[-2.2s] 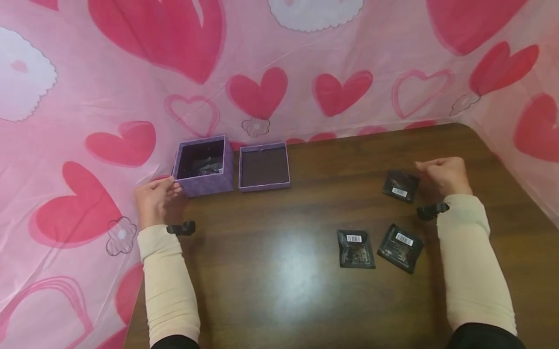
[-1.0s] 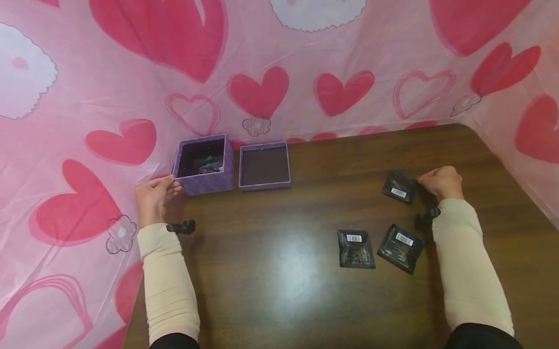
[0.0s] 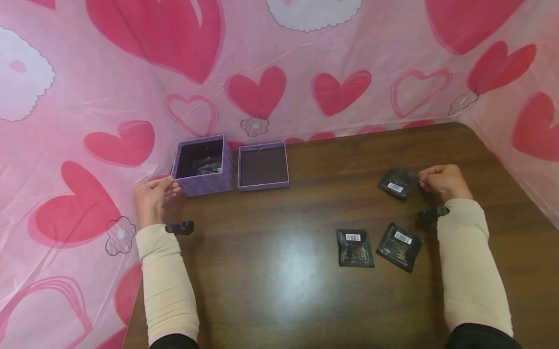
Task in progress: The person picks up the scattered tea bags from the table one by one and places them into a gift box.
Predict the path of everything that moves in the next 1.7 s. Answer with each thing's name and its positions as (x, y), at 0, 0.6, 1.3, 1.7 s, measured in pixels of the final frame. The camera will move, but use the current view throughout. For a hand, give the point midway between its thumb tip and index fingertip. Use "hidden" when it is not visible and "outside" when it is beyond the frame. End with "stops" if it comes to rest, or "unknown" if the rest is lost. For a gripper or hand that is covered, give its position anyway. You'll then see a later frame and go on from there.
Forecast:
black tea bag packet: (398, 183) (388, 164) (348, 149) (326, 146)
right hand: (424, 179) (414, 158) (372, 144) (348, 141)

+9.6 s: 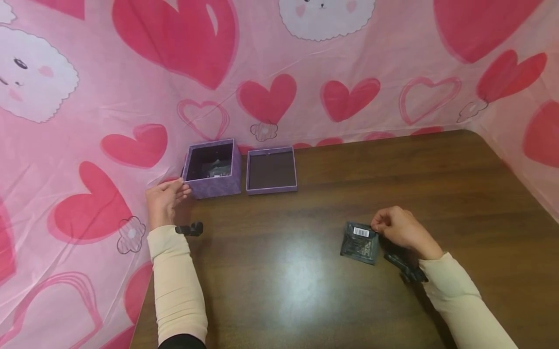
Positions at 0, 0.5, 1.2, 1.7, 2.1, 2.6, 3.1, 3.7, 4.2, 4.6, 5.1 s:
black tea bag packet: (360, 243) (344, 227) (318, 209) (297, 195) (281, 184) (266, 176) (251, 169) (232, 165) (223, 162) (219, 163) (216, 160)
right hand: (375, 230) (366, 216) (339, 199) (318, 184) (301, 175) (285, 167) (270, 161) (254, 160) (243, 158) (238, 159) (233, 158)

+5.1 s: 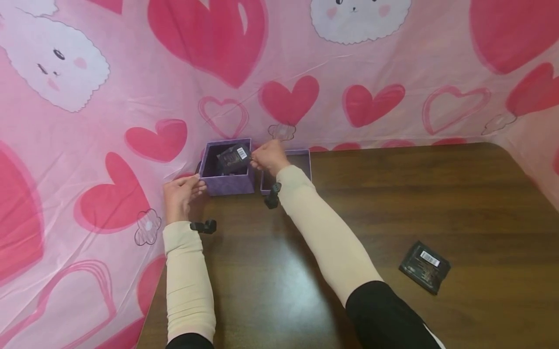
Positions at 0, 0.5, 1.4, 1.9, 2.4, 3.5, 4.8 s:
right hand: (251, 157) (241, 159) (258, 155) (274, 157) (292, 163) (335, 173) (384, 200)

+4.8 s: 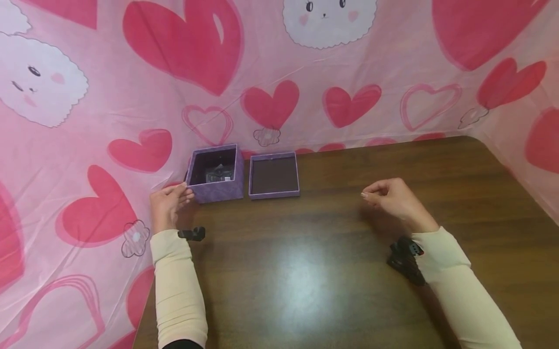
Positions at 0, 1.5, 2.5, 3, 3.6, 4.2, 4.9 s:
black tea bag packet: (404, 259) (404, 259) (410, 259) (409, 259) (418, 259) (418, 258) (413, 249)
right hand: (366, 197) (429, 238) (434, 257) (437, 259) (443, 261) (447, 262) (443, 252)

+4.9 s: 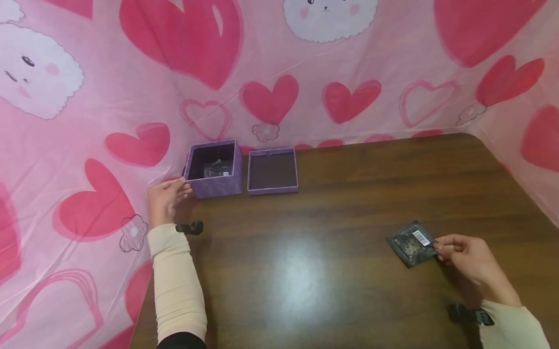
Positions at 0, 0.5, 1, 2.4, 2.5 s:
black tea bag packet: (412, 244) (388, 217) (347, 195) (284, 168) (281, 167)
right hand: (440, 248) (413, 220) (371, 194) (303, 167) (299, 165)

